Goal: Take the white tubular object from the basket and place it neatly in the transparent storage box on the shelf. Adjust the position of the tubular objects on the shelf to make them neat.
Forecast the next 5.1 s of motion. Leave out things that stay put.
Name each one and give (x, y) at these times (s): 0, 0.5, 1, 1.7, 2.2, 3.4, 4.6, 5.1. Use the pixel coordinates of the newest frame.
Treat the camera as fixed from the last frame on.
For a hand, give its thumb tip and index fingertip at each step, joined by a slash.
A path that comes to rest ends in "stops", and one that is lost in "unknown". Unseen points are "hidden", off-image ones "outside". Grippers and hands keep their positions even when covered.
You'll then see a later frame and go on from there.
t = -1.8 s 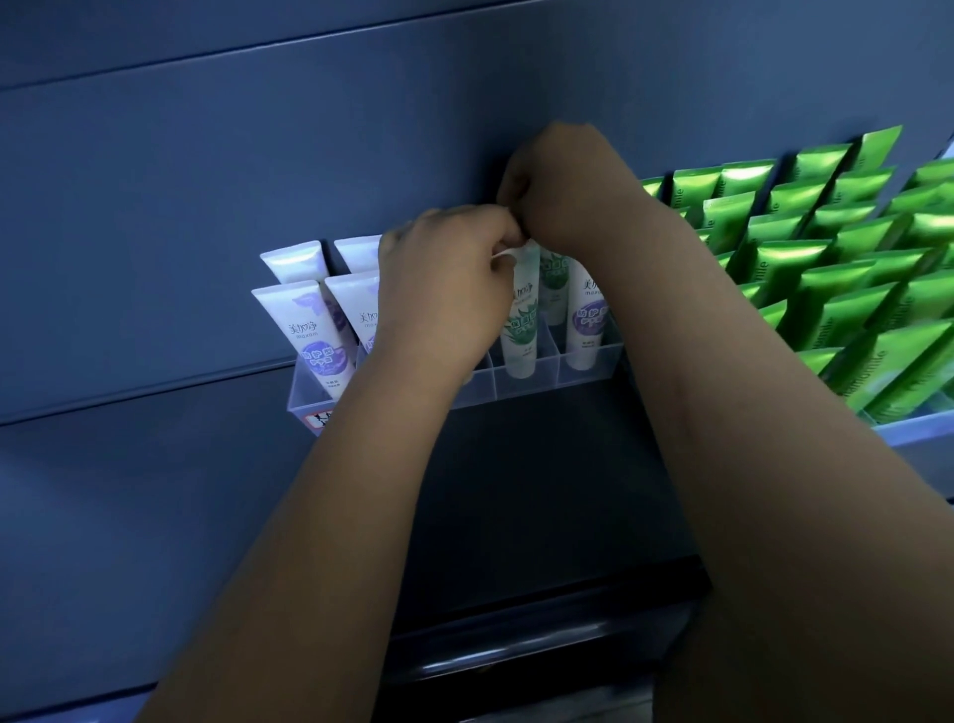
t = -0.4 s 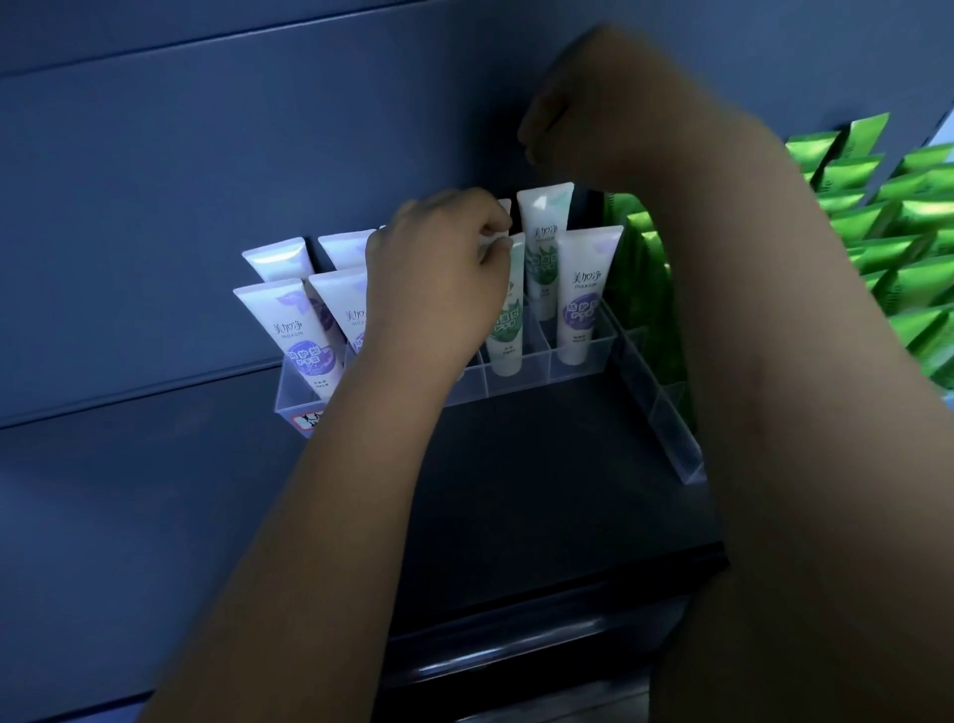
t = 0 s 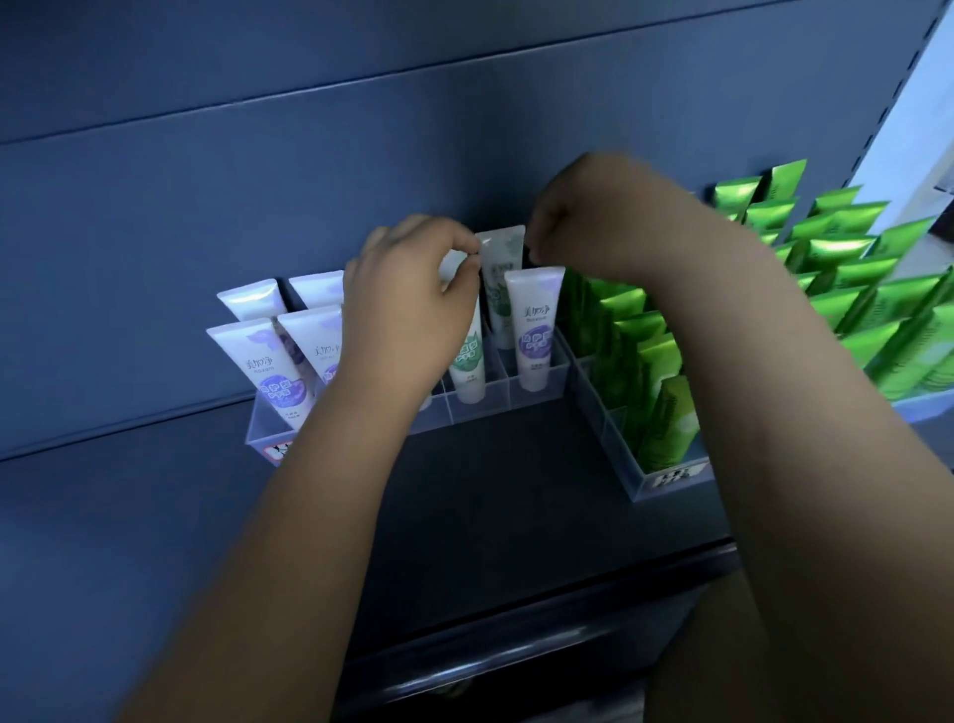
white tube with purple label: (534, 328) (540, 329) (538, 326) (533, 322) (536, 320) (569, 323) stops
shiny green tube: (671, 422) (671, 422) (671, 422) (671, 422) (671, 422) (724, 430) (757, 447) (788, 458)
left hand: (464, 257)/(476, 252) (501, 205)/(496, 201) (487, 237)/(496, 229) (488, 229)/(495, 221) (488, 236)/(500, 229) (734, 420)/(685, 392) (687, 415)/(672, 428) (691, 418)/(682, 427)
right hand: (555, 232)/(549, 245) (551, 246)/(535, 251) (549, 232)/(534, 240) (550, 228)/(542, 245) (552, 233)/(545, 248) (771, 357)/(743, 332) (747, 347)/(731, 353) (804, 323)/(781, 327)

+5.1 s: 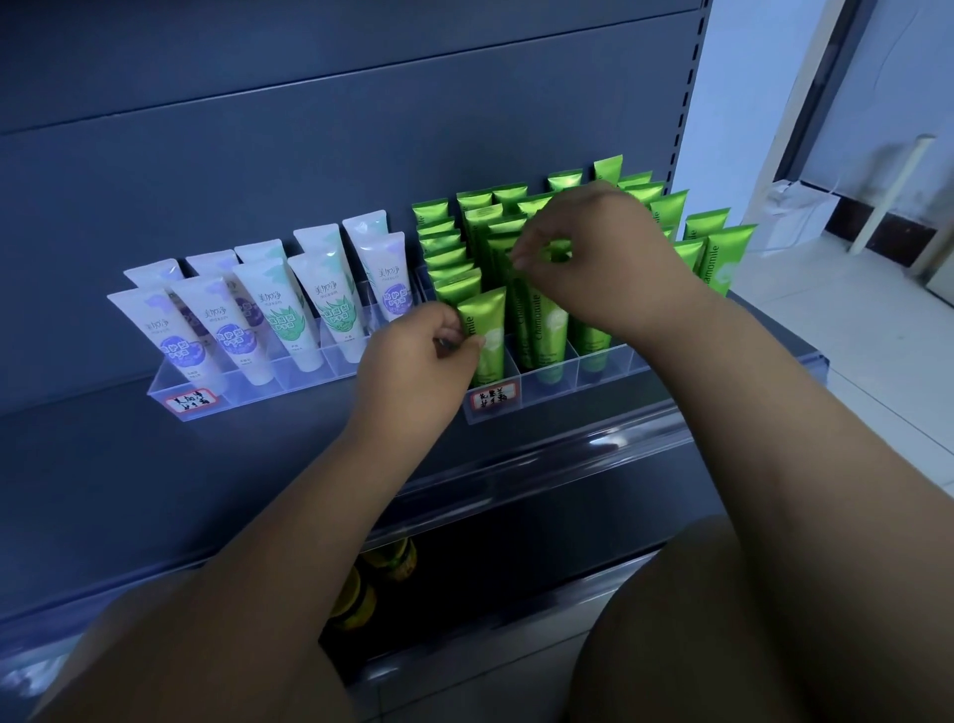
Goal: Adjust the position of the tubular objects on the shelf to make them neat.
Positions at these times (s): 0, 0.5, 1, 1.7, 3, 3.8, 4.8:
left hand: (476, 338)/(465, 343) (476, 327)/(462, 327) (465, 301)/(448, 284) (522, 272)/(519, 282) (519, 242)/(522, 247) (507, 250)/(510, 261) (514, 254)/(524, 265)
right hand: (527, 254)/(519, 261) (580, 237)/(565, 244) (582, 255)/(557, 257) (567, 263)/(546, 269) (574, 236)/(562, 237) (566, 228)/(557, 236) (563, 230)/(552, 240)

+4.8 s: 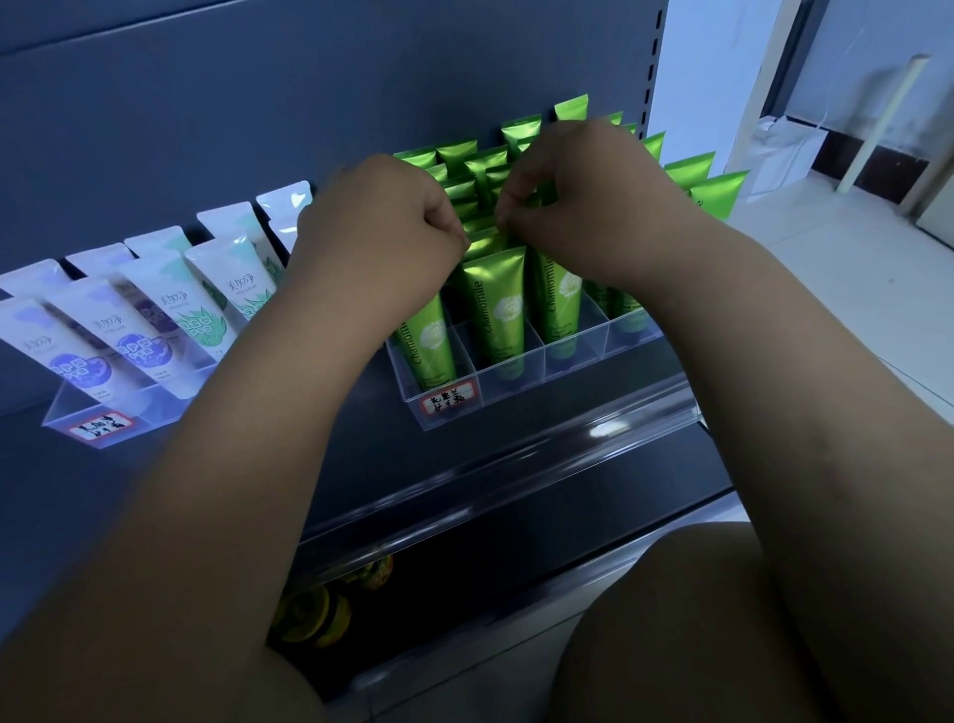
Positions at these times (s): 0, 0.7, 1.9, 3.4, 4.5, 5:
left hand: (453, 228)/(466, 241) (440, 205)/(455, 208) (442, 211)/(455, 217) (435, 211)/(450, 218) (409, 201)/(423, 206) (415, 204)/(422, 211)
right hand: (511, 193)/(501, 206) (490, 185)/(481, 181) (487, 191)/(477, 196) (479, 185)/(480, 199) (470, 169)/(468, 183) (464, 171)/(454, 180)

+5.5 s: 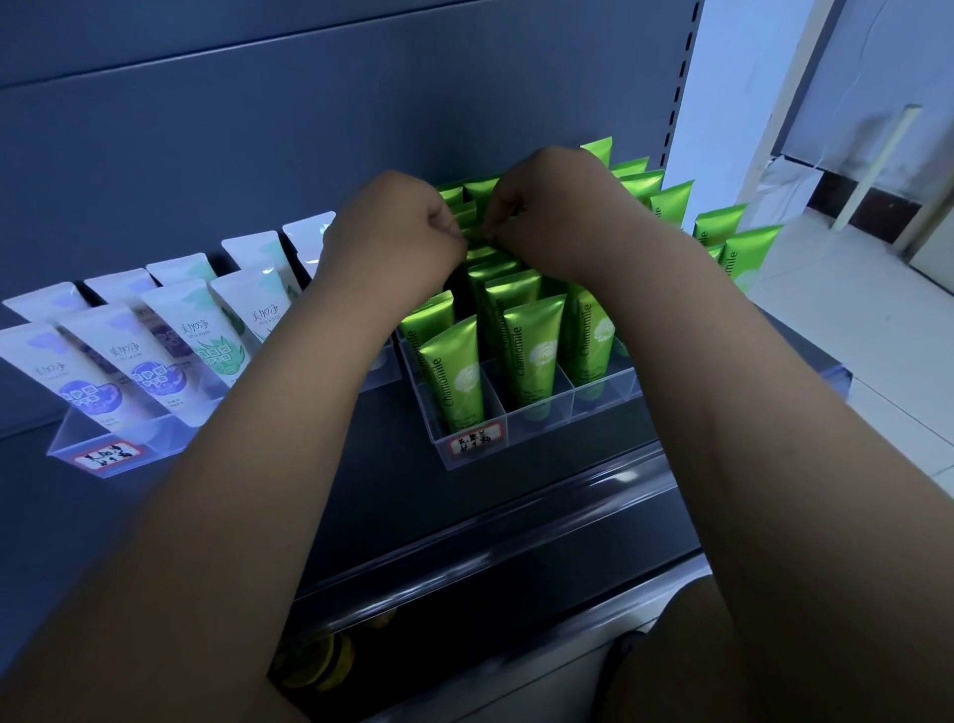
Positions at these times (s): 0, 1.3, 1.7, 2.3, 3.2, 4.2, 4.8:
left hand: (450, 238)/(459, 245) (446, 215)/(456, 219) (443, 221)/(454, 226) (442, 223)/(444, 225) (433, 212)/(451, 217) (384, 140)/(368, 169) (168, 323)/(159, 372)
right hand: (497, 217)/(487, 224) (512, 195)/(497, 203) (501, 206)/(485, 208) (492, 204)/(477, 210) (505, 190)/(499, 202) (415, 135)/(455, 161) (245, 290)/(314, 302)

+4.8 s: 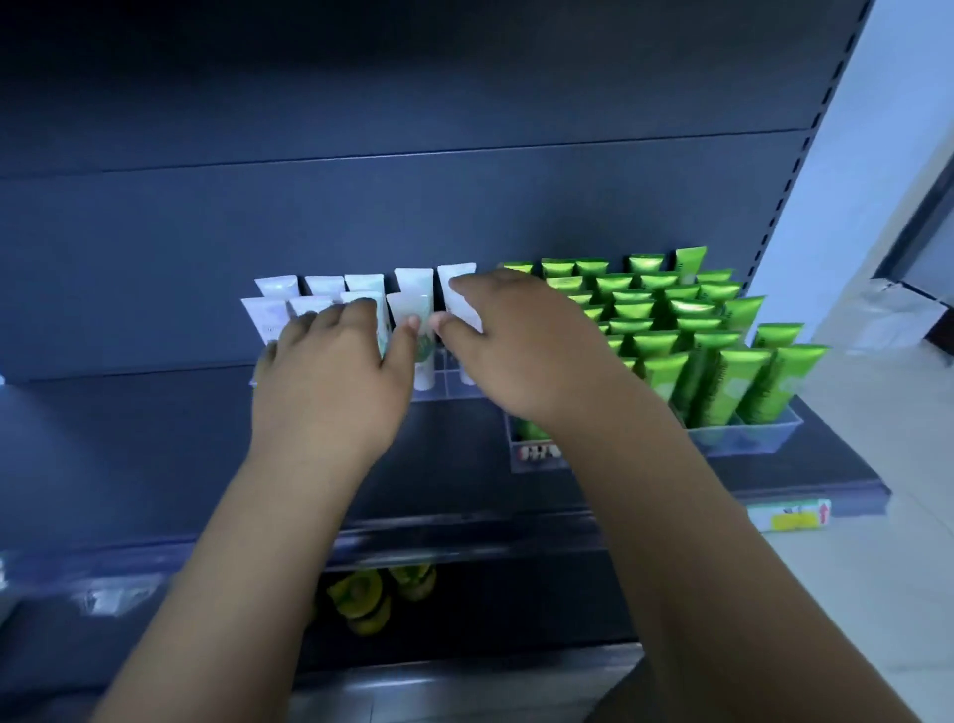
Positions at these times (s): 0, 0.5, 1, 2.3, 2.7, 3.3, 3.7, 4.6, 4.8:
left hand: (402, 319)/(375, 345) (564, 470)/(491, 421) (623, 389)/(586, 362) (646, 329)/(651, 326) (644, 326)/(641, 331) (673, 350)/(664, 349) (656, 354)/(660, 358) (667, 351)/(668, 355) (650, 336)/(658, 345)
right hand: (444, 310)/(475, 325) (616, 440)/(611, 402) (726, 375)/(715, 345) (716, 324)/(695, 326) (687, 326)/(673, 333) (704, 345)/(685, 352) (706, 341)/(693, 349) (705, 348)/(691, 351) (720, 325)/(706, 328)

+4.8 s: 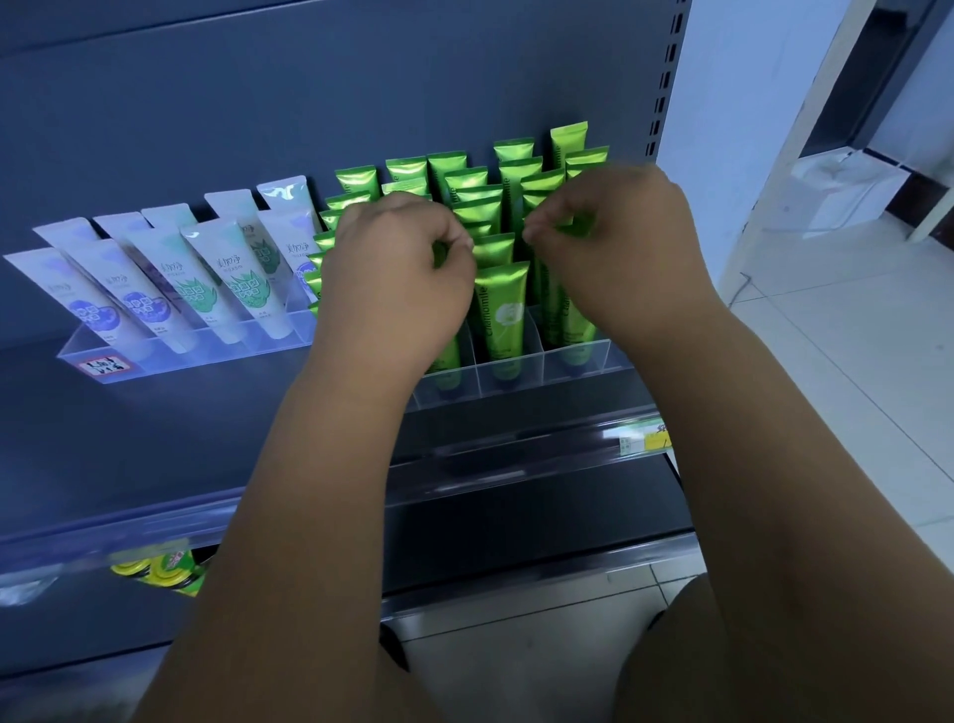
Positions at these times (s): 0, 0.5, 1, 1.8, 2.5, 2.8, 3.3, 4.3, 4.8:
left hand: (454, 242)/(469, 253) (459, 238)/(470, 238) (461, 236)/(470, 238) (462, 238)/(472, 249) (462, 234)/(471, 241) (450, 215)/(463, 229) (471, 231)/(478, 236) (460, 239)/(480, 237) (469, 232)/(470, 238)
right hand: (543, 217)/(529, 223) (521, 214)/(515, 219) (525, 225)/(516, 230) (532, 226)/(517, 236) (532, 219)/(516, 229) (531, 210)/(518, 223) (521, 214)/(513, 230) (521, 217)/(508, 230) (518, 220)/(502, 228)

